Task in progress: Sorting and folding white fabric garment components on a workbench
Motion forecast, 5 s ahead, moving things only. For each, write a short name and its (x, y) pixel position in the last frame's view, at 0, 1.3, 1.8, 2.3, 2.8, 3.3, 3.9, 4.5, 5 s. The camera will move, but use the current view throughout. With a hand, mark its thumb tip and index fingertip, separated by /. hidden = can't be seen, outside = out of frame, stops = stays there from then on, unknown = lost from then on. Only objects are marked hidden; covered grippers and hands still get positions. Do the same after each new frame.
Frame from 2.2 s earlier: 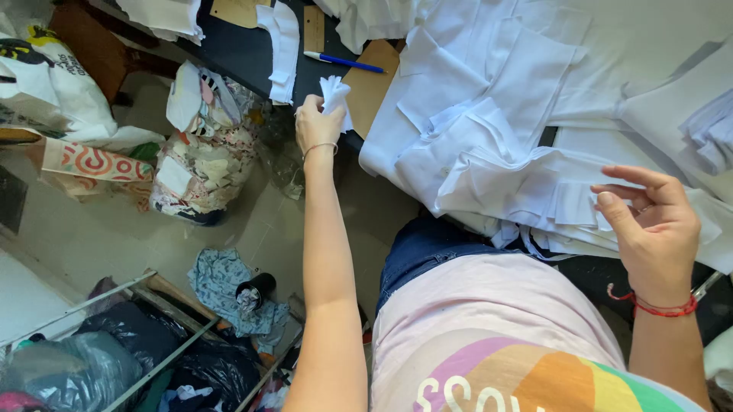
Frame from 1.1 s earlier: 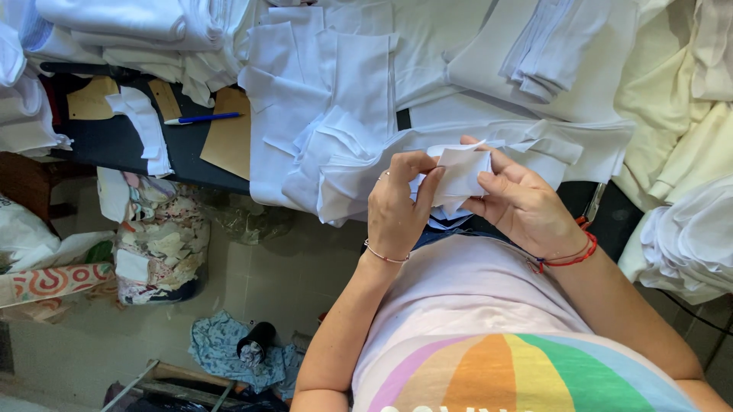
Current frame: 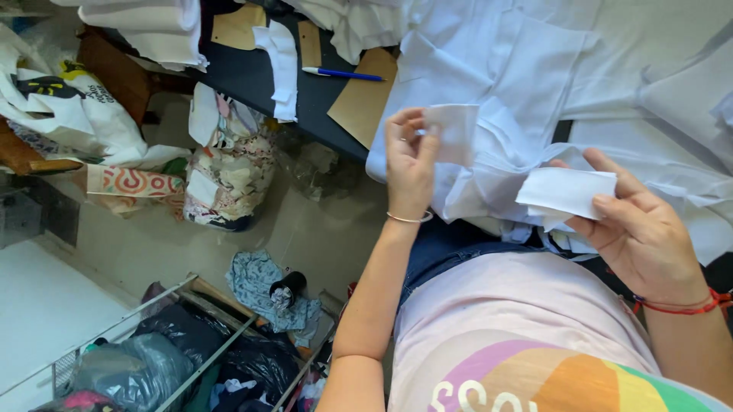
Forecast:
stack of small white fabric squares: (566, 192) (573, 208) (516, 209) (403, 162) (365, 154) (345, 154) (295, 150) (326, 141) (349, 135)
small white fabric square: (451, 134) (334, 98) stops
small white fabric square: hidden hidden hidden hidden hidden (320, 167) (341, 98) stops
left hand: (435, 128)/(421, 115) (576, 198)/(589, 188) (500, 204)/(510, 196) (343, 140)/(364, 145) (296, 142)/(323, 126) (290, 140)/(302, 134) (246, 138)/(253, 134) (276, 128)/(274, 122) (271, 35)/(254, 23)
right hand: (598, 201)/(585, 153) (625, 234)/(648, 196) (536, 228)/(534, 233) (370, 143)/(359, 135) (307, 132)/(305, 141) (286, 142)/(281, 146) (317, 92)/(313, 89) (285, 119)/(285, 90) (306, 127)/(306, 122)

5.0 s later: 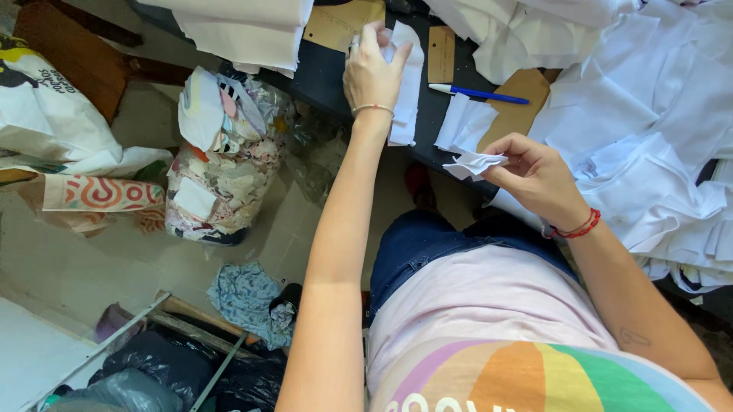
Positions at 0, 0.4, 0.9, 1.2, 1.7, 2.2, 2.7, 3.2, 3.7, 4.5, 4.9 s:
stack of small white fabric squares: (474, 165) (485, 172) (516, 199) (522, 207) (522, 229) (727, 270) outside outside stops
curved white fabric strip: (404, 86) (411, 97) (453, 156) (437, 160) stops
curved white fabric strip: (387, 52) (387, 52) (387, 52) (394, 64) (409, 70) outside outside stops
white fabric rectangle: hidden hidden hidden hidden hidden hidden (703, 236) outside (714, 262) (442, 106) (443, 110)
left hand: (407, 45)/(384, 29) (428, 72)/(416, 68) (466, 134)/(453, 128) (404, 73)/(401, 51) (437, 83)/(420, 71) outside outside outside outside (480, 189)/(509, 165) outside
right hand: (484, 168)/(483, 162) (501, 173)/(500, 164) (528, 190)/(526, 189) (539, 201)/(535, 201) (591, 230)/(590, 225) outside outside outside outside outside outside

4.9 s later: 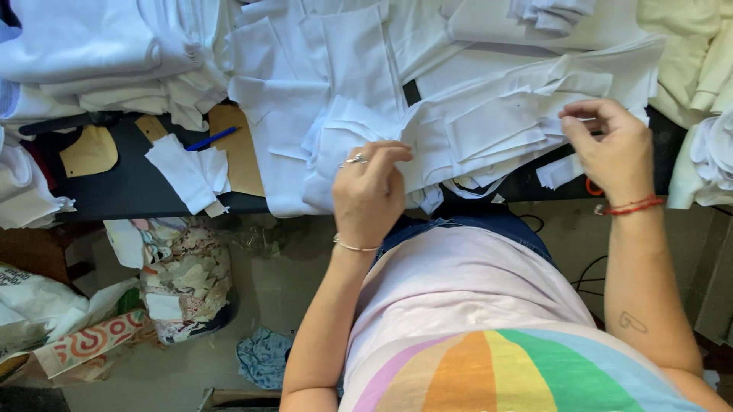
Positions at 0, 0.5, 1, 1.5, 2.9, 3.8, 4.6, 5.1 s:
stack of white fabric rectangles: (493, 128) (490, 140) (713, 123) (561, 178) (561, 178) (561, 178) hidden hidden
white fabric rectangle: hidden hidden (462, 150) (546, 149) (575, 115) hidden hidden hidden
bunch of white fabric cutouts: (576, 92) (576, 92) (576, 92) (576, 92) (609, 94) (594, 159) stops
long white fabric panel: hidden hidden hidden hidden hidden (544, 113) (435, 150) (415, 156)
left hand: (383, 167)/(407, 158) (435, 163)/(424, 136) (467, 153)/(456, 137) (562, 149)/(545, 144) (586, 123)/(579, 113) (394, 171)/(371, 170) (356, 213)/(345, 217) (397, 225)/(387, 230)
right hand: (568, 120)/(565, 112) (512, 134)/(528, 128) outside (649, 139)/(655, 124) (612, 141)/(636, 94) (586, 134)/(583, 119) (432, 181)/(427, 180) (401, 206)/(397, 196)

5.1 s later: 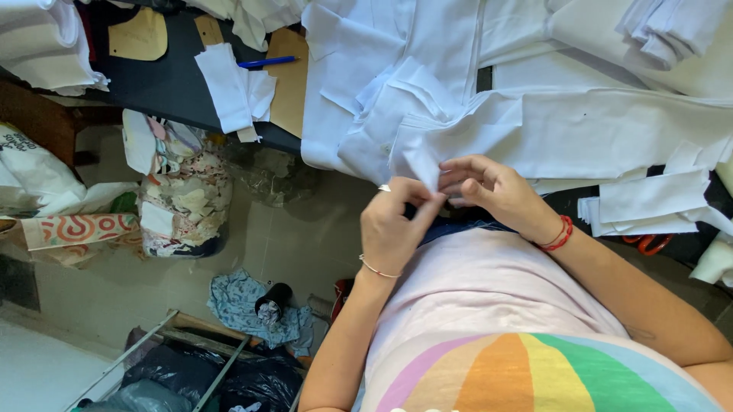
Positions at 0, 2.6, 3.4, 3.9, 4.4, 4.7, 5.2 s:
long white fabric panel: (475, 137) (656, 163) (686, 136) (712, 111) (698, 116) stops
long white fabric panel: hidden (520, 137) (525, 136) (557, 139) (521, 156) (514, 164) (513, 154)
left hand: (439, 199)/(428, 200) (444, 196)/(430, 188) (411, 156)/(406, 148) (424, 175)/(430, 180) (378, 218)/(409, 223) (376, 225)/(402, 222) (381, 152)/(381, 149)
right hand: (450, 181)/(443, 172) (700, 203)/(697, 140) unknown

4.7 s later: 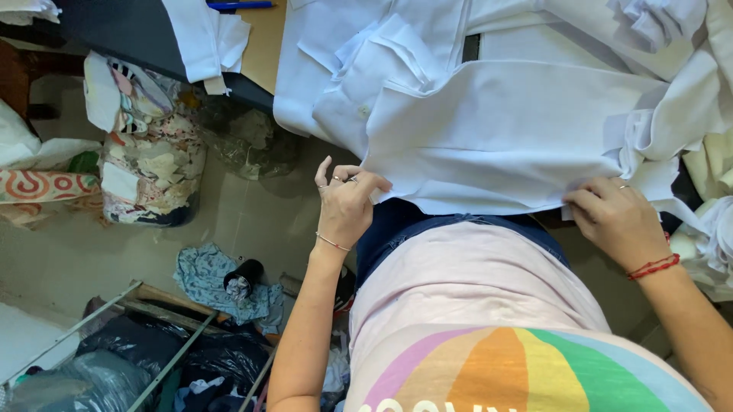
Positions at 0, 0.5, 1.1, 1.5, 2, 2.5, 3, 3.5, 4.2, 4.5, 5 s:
long white fabric panel: (504, 137) (503, 121) (506, 120) (507, 129) (515, 126) (490, 104) (516, 76) outside outside (132, 32) (176, 30)
left hand: (356, 191)/(383, 190) (367, 108)/(367, 105) (373, 127)/(372, 143) (376, 190)/(371, 181) (386, 165)/(376, 169) (428, 159)/(420, 160) (512, 115)/(515, 110) unknown
right hand: (573, 204)/(572, 199) (639, 110)/(635, 108) (620, 150)/(613, 160) (592, 189)/(579, 186) (403, 174)/(397, 148) (486, 115)/(499, 114) (524, 144)/(534, 110) (681, 87)/outside (392, 105)/(393, 90) (307, 41)/(310, 21) (314, 87)/(304, 70)

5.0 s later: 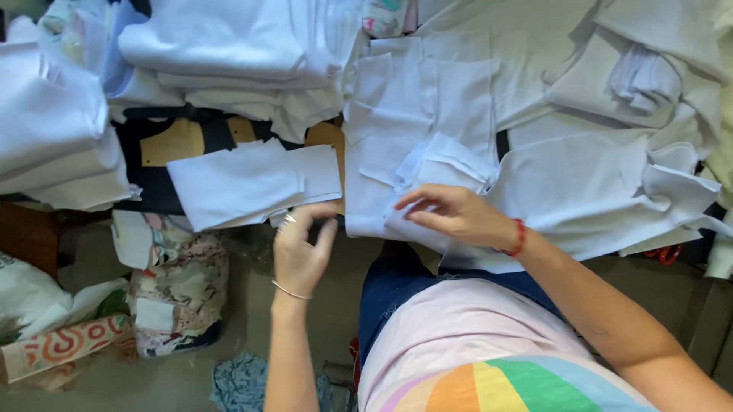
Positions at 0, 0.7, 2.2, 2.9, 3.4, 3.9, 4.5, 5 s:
long white fabric panel: (664, 57) (664, 57) (632, 36) (616, 183) (547, 212) (566, 172) (567, 185) (561, 170)
wide white fabric panel: (578, 195) (583, 200) (681, 193) stops
left hand: (334, 222)/(335, 214) (478, 270)/(464, 265) (563, 223)/(550, 197) outside/(699, 132) (610, 229)/(580, 227) (524, 301)/(502, 305) (476, 272)/(476, 279) (483, 273)/(486, 287)
right hand: (411, 216)/(397, 203) (687, 196)/(711, 182) outside/(731, 29) outside (729, 276)/(679, 253) outside outside outside

